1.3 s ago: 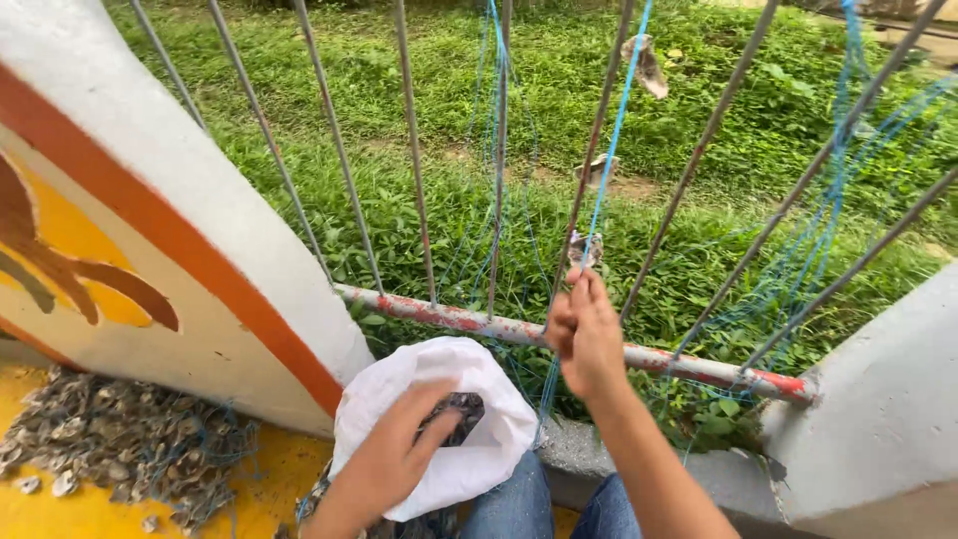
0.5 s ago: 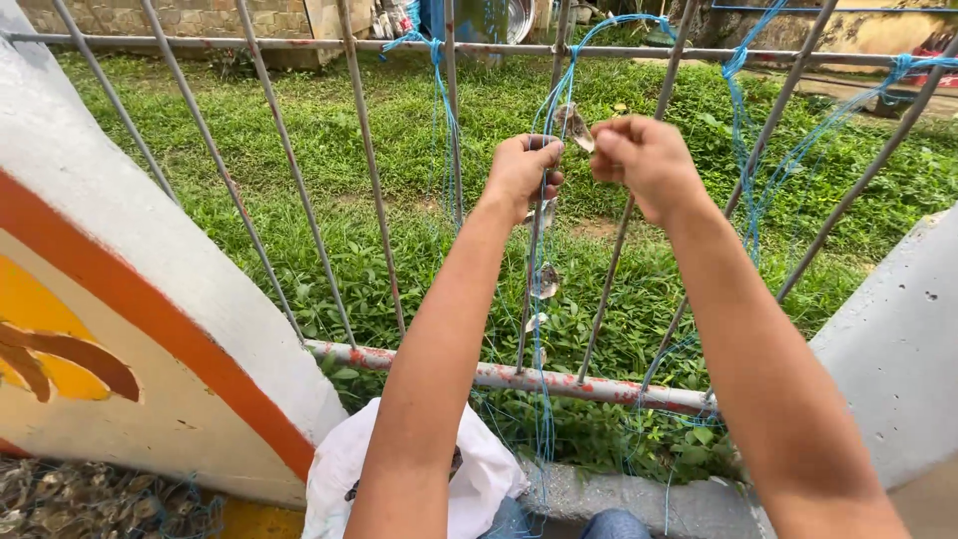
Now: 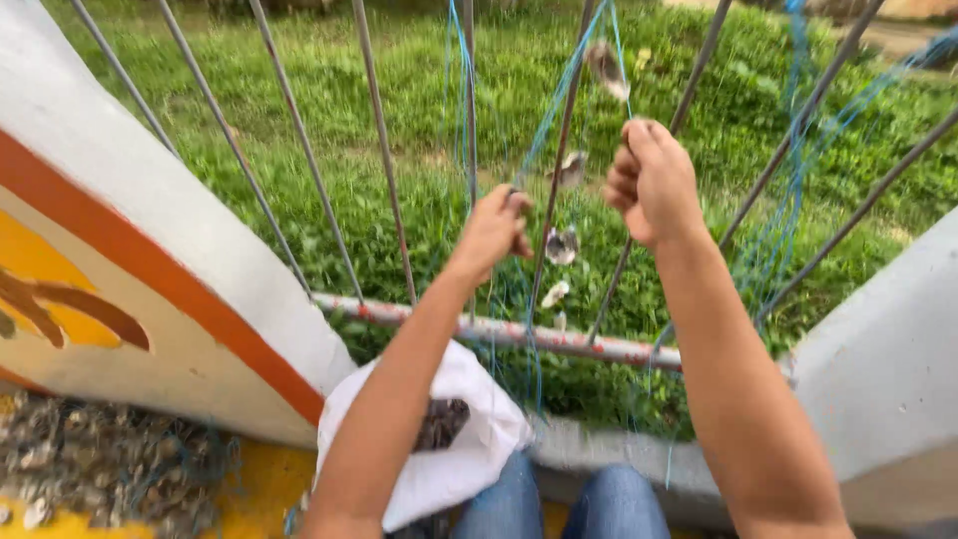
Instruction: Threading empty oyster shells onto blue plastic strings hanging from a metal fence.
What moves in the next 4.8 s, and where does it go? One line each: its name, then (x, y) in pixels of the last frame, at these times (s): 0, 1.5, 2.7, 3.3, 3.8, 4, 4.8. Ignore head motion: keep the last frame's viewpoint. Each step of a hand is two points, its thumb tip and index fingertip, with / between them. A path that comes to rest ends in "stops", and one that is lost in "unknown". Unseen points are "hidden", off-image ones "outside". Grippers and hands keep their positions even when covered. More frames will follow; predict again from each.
blue plastic string: (627, 102) (642, 382) (557, 465) (567, 462) (557, 450) (561, 445) (722, 421)
bunch of blue strings: (527, 165) (449, 253) (459, 248) stops
grey-white oyster shell: hidden hidden hidden hidden hidden (413, 423) (552, 495)
left hand: (523, 196)/(528, 206) (346, 422)/(341, 416) (435, 479)/(441, 478) (422, 406)/(418, 401) (412, 448)/(418, 426) (420, 427)/(417, 411) (553, 493)/(569, 468)
right hand: (633, 126)/(626, 138) outside/(650, 535) outside outside outside outside (619, 490)/(620, 480)

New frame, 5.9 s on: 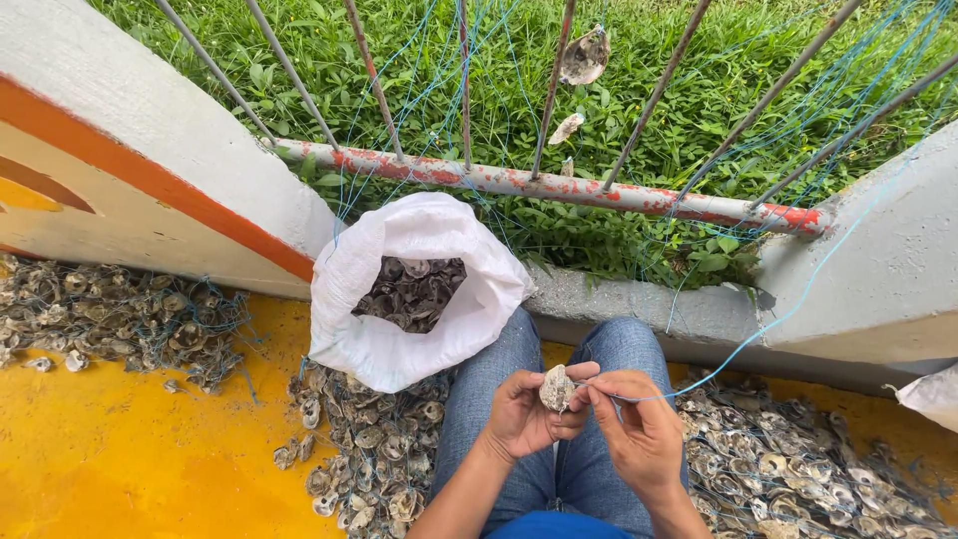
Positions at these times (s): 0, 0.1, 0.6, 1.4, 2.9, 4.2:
blue plastic string: (775, 323) (765, 319) (764, 312) (775, 339) (671, 413) (811, 367)
left hand: (538, 374)/(591, 369) (539, 375)/(590, 371) (546, 373)/(595, 368) (585, 396)/(584, 354) (579, 394)/(562, 364) (586, 400)/(566, 369)
right hand: (592, 399)/(597, 383) (585, 399)/(589, 383) (581, 393)/(588, 382) (620, 375)/(632, 364) (595, 380)/(602, 373) (588, 390)/(591, 369)

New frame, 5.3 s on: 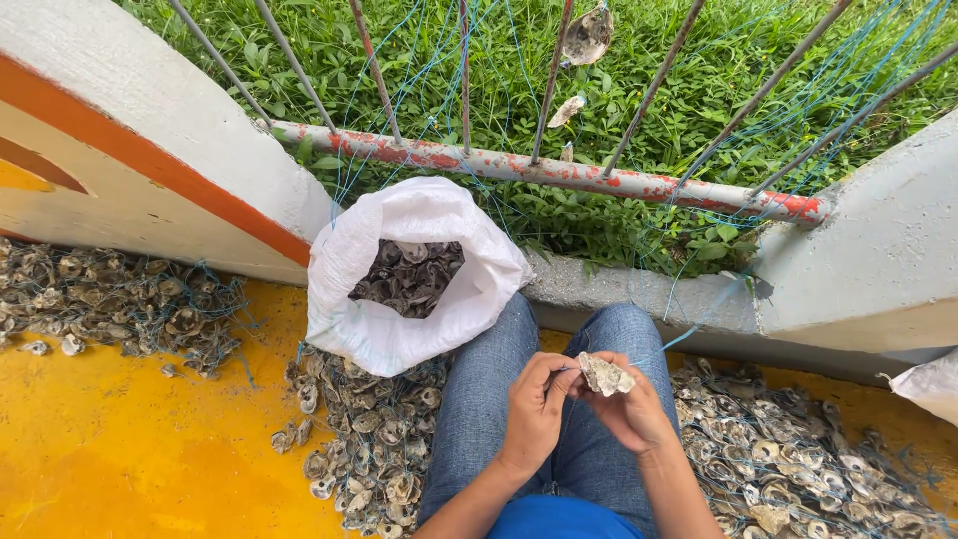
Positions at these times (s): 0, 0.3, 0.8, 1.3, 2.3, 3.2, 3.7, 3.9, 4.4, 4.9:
blue plastic string: (692, 329) (712, 334) (718, 333) (592, 322) (586, 252) hidden hidden hidden (656, 97) (771, 71)
grey-white oyster shell: (603, 374) (592, 371) (579, 364) (590, 364) (589, 366) (666, 10) outside outside outside outside
left hand: (576, 373)/(577, 367) (581, 375)/(577, 367) (581, 373)/(569, 361) (519, 350)/(523, 347) (581, 370)/(571, 321) (657, 36)/outside outside outside outside outside
right hand: (621, 359)/(588, 362) (604, 370)/(590, 363) (594, 369)/(584, 365) (601, 356)/(591, 345) (597, 373)/(594, 356) unknown

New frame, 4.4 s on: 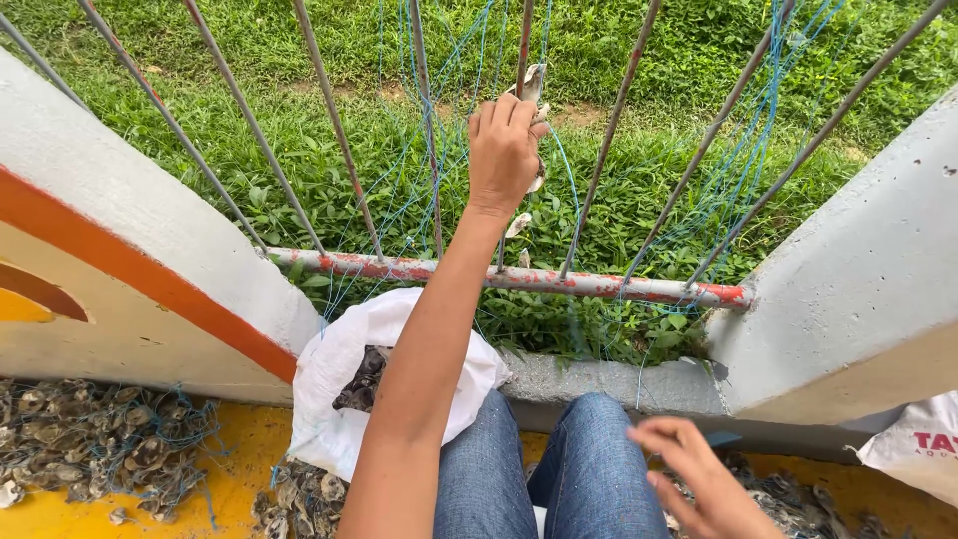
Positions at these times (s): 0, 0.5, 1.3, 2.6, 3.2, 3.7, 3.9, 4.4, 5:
blue plastic string: (576, 217) (636, 200) (520, 113) (561, 292) (554, 286) (549, 295) (578, 296) (553, 354) (562, 337)
left hand: (545, 126)/(532, 109) (541, 127)/(529, 110) (542, 117)/(529, 106) (541, 112)/(524, 113) (510, 216)/(481, 180) (537, 395)/(547, 402) (524, 442)/(528, 448) (517, 460)/(525, 472) (397, 351)/(382, 356)
right hand: (649, 474)/(630, 446) (653, 289)/(661, 270) (541, 38)/(535, 53) (574, 349)/(564, 361) (561, 324)/(554, 328) (547, 323)/(536, 325) (577, 322)/(569, 321) (528, 447)/(516, 438) (548, 443)/(540, 451)

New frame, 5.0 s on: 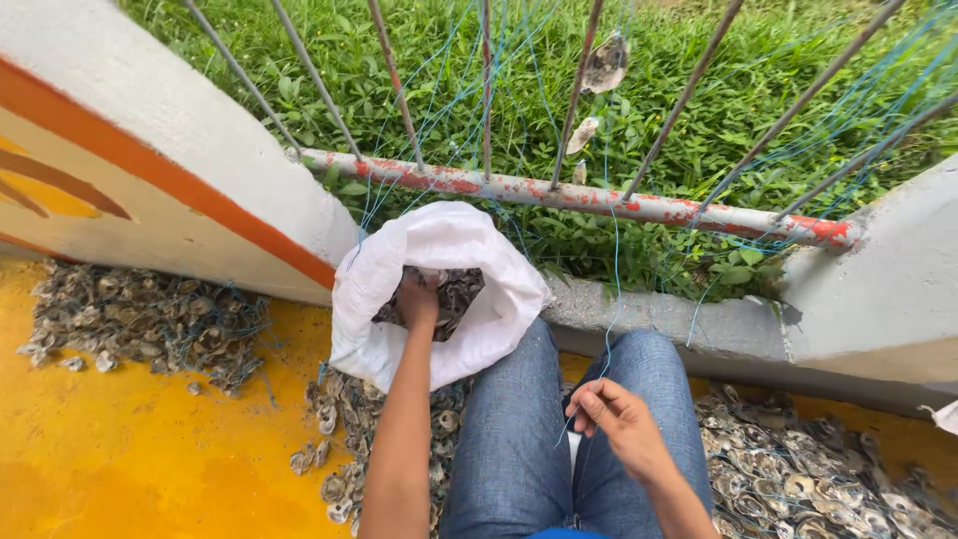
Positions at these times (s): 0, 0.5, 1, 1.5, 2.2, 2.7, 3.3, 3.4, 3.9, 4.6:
blue plastic string: (617, 284) (633, 284) (655, 276) (654, 283) (747, 274) (746, 286) (740, 289) (731, 289) (753, 290) (666, 289)
rounded beige oyster shell: hidden hidden hidden (473, 287) (536, 346) (550, 355) (557, 362) (557, 361) (566, 359) (573, 376)
left hand: (432, 274)/(417, 279) (437, 275)/(424, 266) (448, 276)/(449, 268) (466, 292)/(468, 284) (528, 351)/(528, 350) (541, 358)/(543, 352) (553, 370)/(555, 362) (551, 368)/(554, 360) (558, 367)/(560, 364) (576, 381)/(566, 355)
right hand: (586, 396)/(576, 402) (602, 391)/(591, 394) (623, 389)/(610, 389) (614, 390)/(603, 386) (577, 366)/(579, 356) (570, 361)/(574, 348) (567, 371)/(568, 358) (571, 373)/(570, 360) (578, 378)/(587, 350) (594, 369)/(587, 371)

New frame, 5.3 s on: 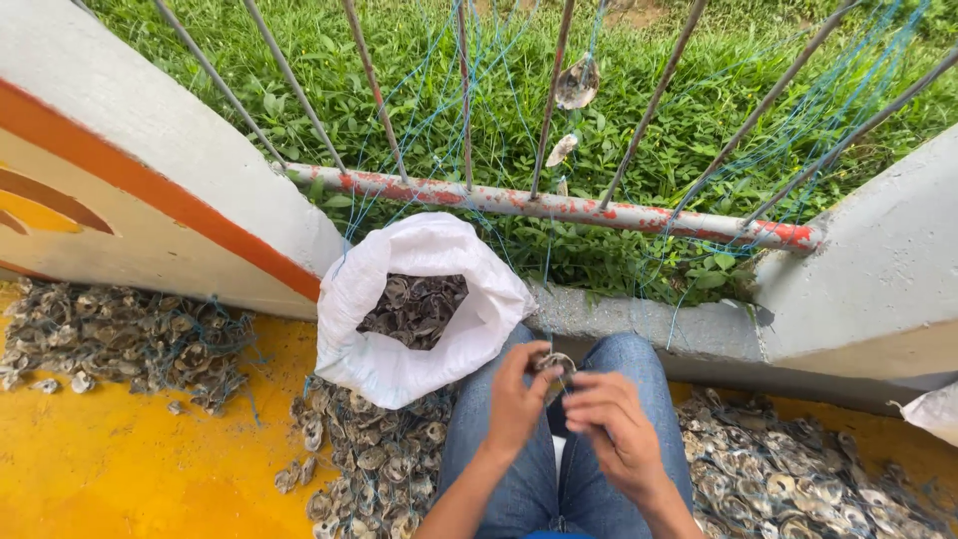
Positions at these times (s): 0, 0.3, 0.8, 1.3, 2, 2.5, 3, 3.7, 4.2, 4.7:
blue plastic string: (546, 277) (594, 354) (610, 284) (611, 279) (614, 282) (615, 284) (658, 124) (620, 104) (582, 246) (579, 260)
rounded beige oyster shell: (554, 368) (554, 273) (587, 176) (584, 174) (583, 172) (582, 168) (587, 181) (576, 173) (571, 172) (579, 172)
left hand: (556, 372)/(550, 353) (548, 279)/(547, 254) (574, 179)/(580, 159) (572, 176)/(582, 161) (575, 170)/(581, 154) (572, 168)/(579, 154) (594, 182)/(588, 173) (583, 176)/(576, 166) (575, 171)/(565, 164) (586, 176)/(581, 163)
right hand: (572, 426)/(572, 418) (707, 467)/(702, 456) (646, 409)/(636, 398) (652, 415)/(645, 406) (658, 409)/(648, 403) (652, 414)/(646, 411) (663, 163)/(664, 157) (606, 137)/(611, 127) (589, 342)/(583, 346) (564, 331)/(564, 340)

